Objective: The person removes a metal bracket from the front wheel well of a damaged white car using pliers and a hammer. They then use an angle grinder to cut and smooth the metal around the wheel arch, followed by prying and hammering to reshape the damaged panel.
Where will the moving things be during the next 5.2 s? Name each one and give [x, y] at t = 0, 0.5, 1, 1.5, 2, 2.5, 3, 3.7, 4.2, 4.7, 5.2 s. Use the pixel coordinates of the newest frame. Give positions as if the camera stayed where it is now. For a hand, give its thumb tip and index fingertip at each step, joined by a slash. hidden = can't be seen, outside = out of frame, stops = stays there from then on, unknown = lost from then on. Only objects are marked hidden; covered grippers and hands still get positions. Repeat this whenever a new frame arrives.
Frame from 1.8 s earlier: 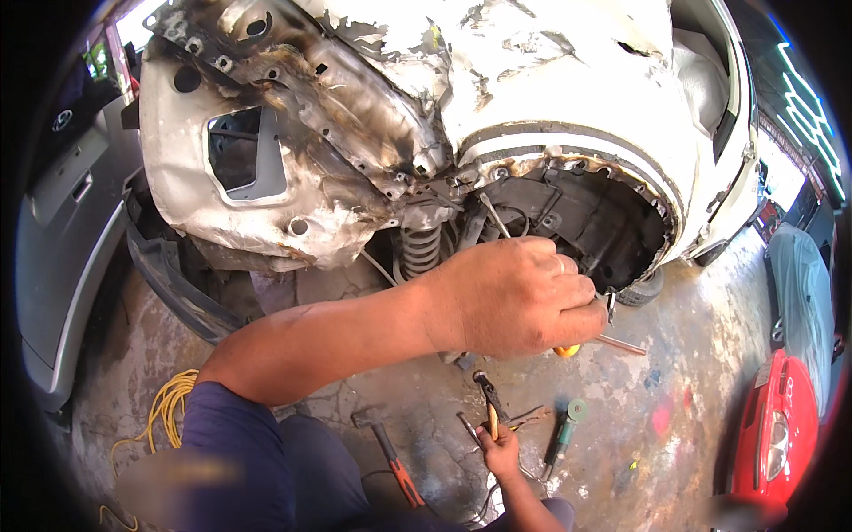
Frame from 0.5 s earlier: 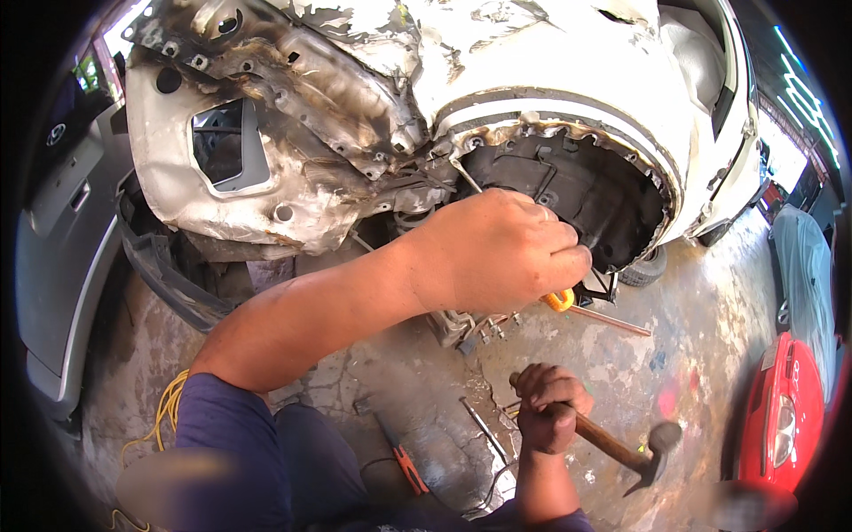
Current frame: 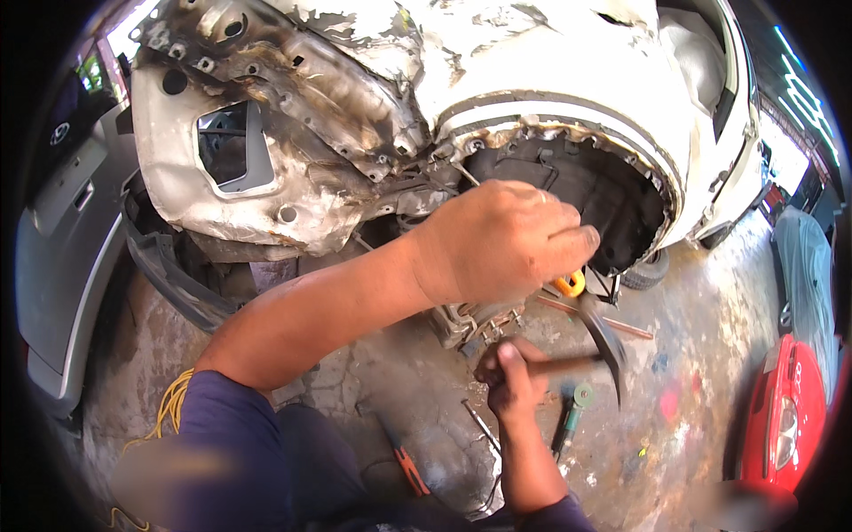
yellow-handled screwdriver: [520, 229] [520, 224] [519, 223] [508, 227] [488, 203] [469, 298] [377, 197] [408, 200] [460, 246] [450, 236] [373, 138]
wooden-handled pick hammer: [559, 366] [541, 347] [559, 345] [599, 415] [551, 366] [552, 373] [550, 376] [540, 373] [522, 418] [491, 381] [478, 375]
left hand: [559, 262]/[592, 242] [557, 245]/[583, 225] [548, 250]/[579, 226] [542, 255]/[555, 247] [522, 225]/[520, 222] [485, 317]/[496, 313] [388, 197]/[404, 153] [445, 201]/[471, 193] [477, 283]/[500, 274] [473, 276]/[495, 264] [384, 131]/[384, 123]
right hand: [512, 351]/[498, 371] [505, 343]/[494, 361] [527, 330]/[509, 352] [555, 366]/[533, 373] [514, 359]/[500, 376] [517, 365]/[504, 383] [513, 369]/[500, 388] [506, 370]/[493, 388] [476, 390]/[473, 396] [456, 350]/[461, 362] [466, 366]/[473, 375]

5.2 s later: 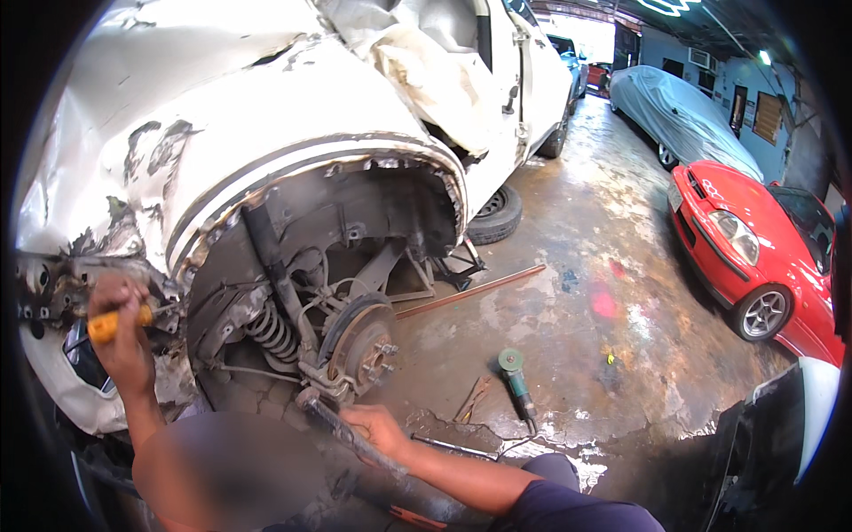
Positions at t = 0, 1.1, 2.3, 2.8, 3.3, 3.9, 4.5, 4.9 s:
yellow-handled screwdriver: [136, 317] [177, 383] [197, 361] [194, 366] [195, 362] [201, 369] [125, 326] [189, 394]
wooden-handled pick hammer: [349, 428] [430, 411] [406, 418] [410, 417] [405, 414] [406, 417] [406, 425] [388, 424]
left hand: [139, 307]/[135, 302] [186, 384]/[177, 372] [218, 374]/[209, 370] [210, 381]/[205, 377] [218, 367]/[210, 377] [216, 364]/[214, 382] [129, 336]/[114, 335] [217, 420]/[205, 401]
right hand: [330, 428]/[347, 430] [409, 425]/[421, 437] [387, 433]/[403, 446] [391, 432]/[406, 445] [388, 432]/[399, 446] [389, 432]/[397, 448] [386, 438]/[395, 452] [372, 443]/[383, 456]

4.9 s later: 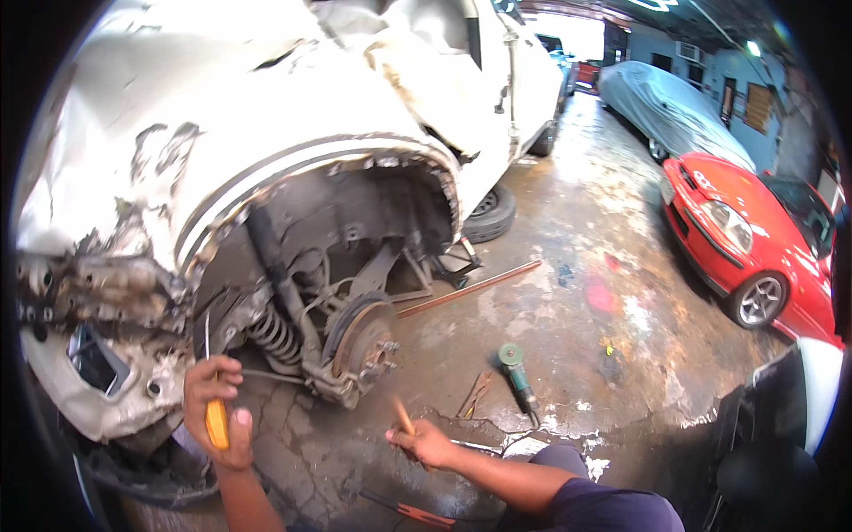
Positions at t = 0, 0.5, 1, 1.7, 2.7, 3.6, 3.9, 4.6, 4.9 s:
yellow-handled screwdriver: [212, 383] [241, 382] [243, 366] [277, 335] [259, 328] [269, 319] [270, 313] [276, 314] [272, 306]
wooden-handled pick hammer: [402, 415] [384, 423] [370, 415] [392, 419] [396, 422] [427, 425] [380, 395] [451, 424] [386, 372]
left hand: [240, 409]/[227, 391] [278, 377]/[254, 364] [271, 378]/[255, 353] [308, 353]/[323, 324] [299, 333]/[306, 318] [312, 323]/[311, 306] [311, 323]/[312, 305] [305, 317]/[312, 298] [310, 306]/[312, 290]
right hand: [386, 433]/[396, 447] [377, 439]/[390, 441] [368, 428]/[375, 430] [385, 438]/[401, 444] [385, 438]/[401, 446] [352, 409]/[358, 417] [347, 398]/[358, 413] [348, 390]/[359, 407] [341, 384]/[350, 406]

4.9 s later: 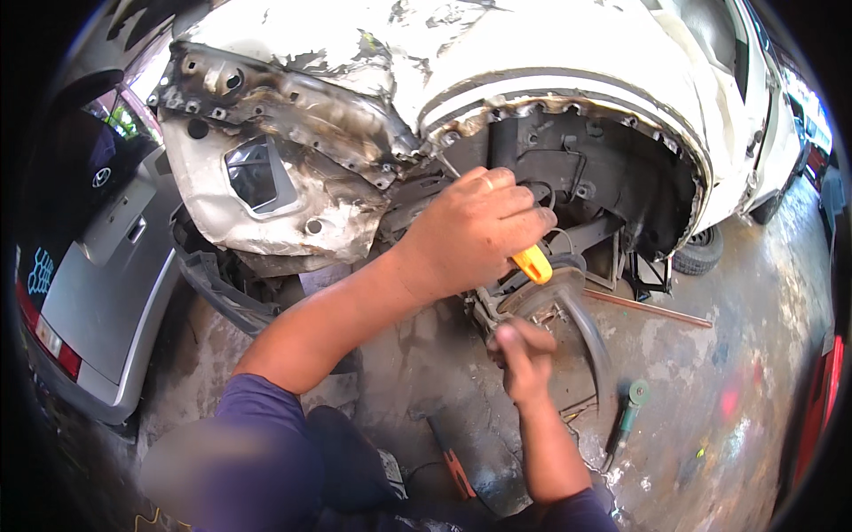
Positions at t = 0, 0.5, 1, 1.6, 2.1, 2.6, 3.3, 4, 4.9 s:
yellow-handled screwdriver: [493, 218] [495, 218] [490, 214] [490, 215] [495, 210] [495, 213] [513, 215] [500, 206] [466, 214]
wooden-handled pick hammer: [556, 343] [568, 363] [540, 332] [581, 368] [573, 372] [490, 374] [302, 308] [306, 294] [286, 298]
left hand: [534, 239]/[546, 224] [523, 234]/[547, 219] [519, 231]/[547, 214] [522, 225]/[539, 212] [515, 226]/[541, 208] [473, 388]/[427, 283] [275, 228]/[275, 192] [302, 227]/[303, 211] [286, 231]/[286, 214]
right hand: [509, 330]/[499, 353] [538, 335]/[520, 352] [516, 326]/[507, 346] [526, 323]/[510, 343] [523, 327]/[512, 350] [478, 396]/[484, 387] [505, 232]/[519, 221] [488, 213]/[511, 207] [458, 206]/[463, 211]

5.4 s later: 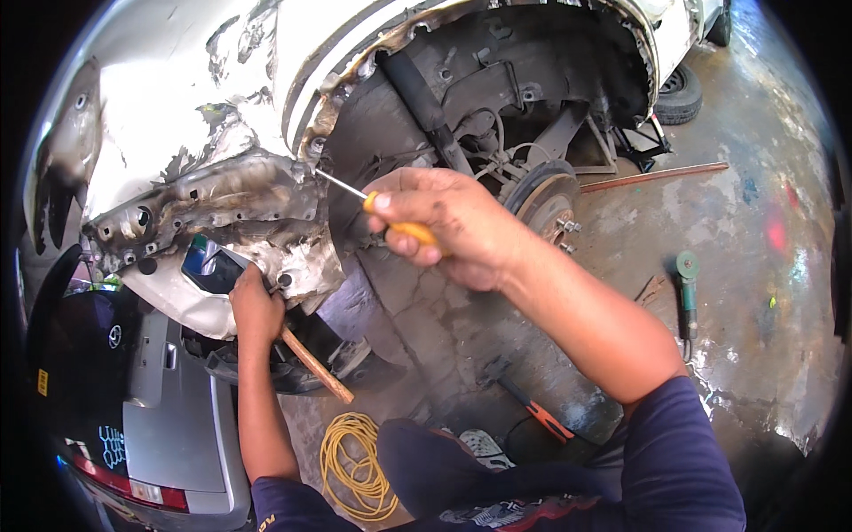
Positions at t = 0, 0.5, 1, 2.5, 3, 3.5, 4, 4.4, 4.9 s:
yellow-handled screwdriver: [377, 207] [373, 205] [378, 187] [360, 229] [394, 178] [395, 170] [387, 180] [354, 204] [299, 224]
wooden-handled pick hammer: [301, 351] [292, 353] [284, 353] [298, 351] [307, 346] [314, 337] [309, 340] [301, 351] [300, 371]
right hand: [371, 200]/[364, 199] [376, 221]/[365, 209] [381, 172]/[376, 181] [335, 205]/[346, 211] [376, 195]/[387, 186] [373, 181]/[396, 203] [364, 195]/[383, 207] [339, 214]/[352, 235] [299, 218]/[299, 238]

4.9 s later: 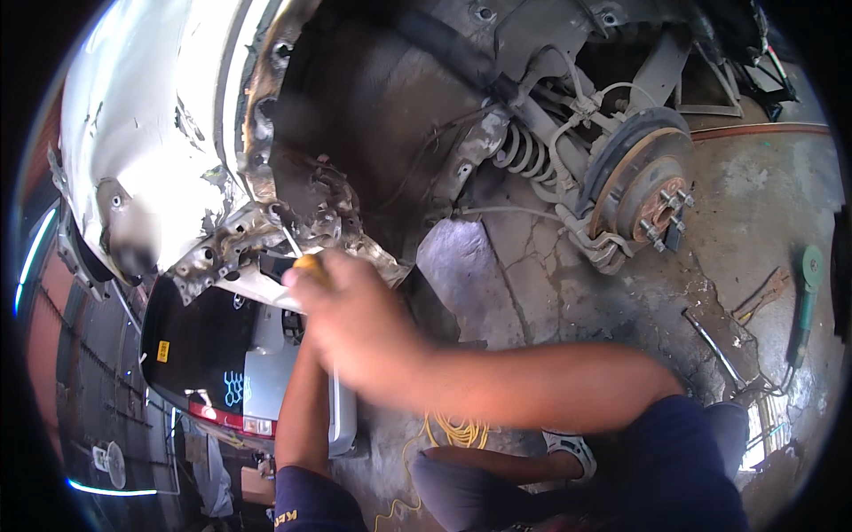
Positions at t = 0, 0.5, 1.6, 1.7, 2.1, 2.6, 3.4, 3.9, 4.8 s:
yellow-handled screwdriver: [309, 266] [308, 261] [598, 205] [527, 128] [409, 72] [389, 95] [394, 109] [390, 132] outside
wooden-handled pick hammer: [379, 346] [376, 364] [381, 337] [380, 341] [379, 337] [383, 336] stops
right hand: [296, 272]/[304, 285] [298, 252]/[312, 270] [594, 226]/[590, 199] [520, 149]/[512, 120] [405, 99]/[399, 75] [369, 89]/[385, 105] [360, 88]/[406, 135] [353, 94]/[402, 164] [438, 20]/[478, 33]

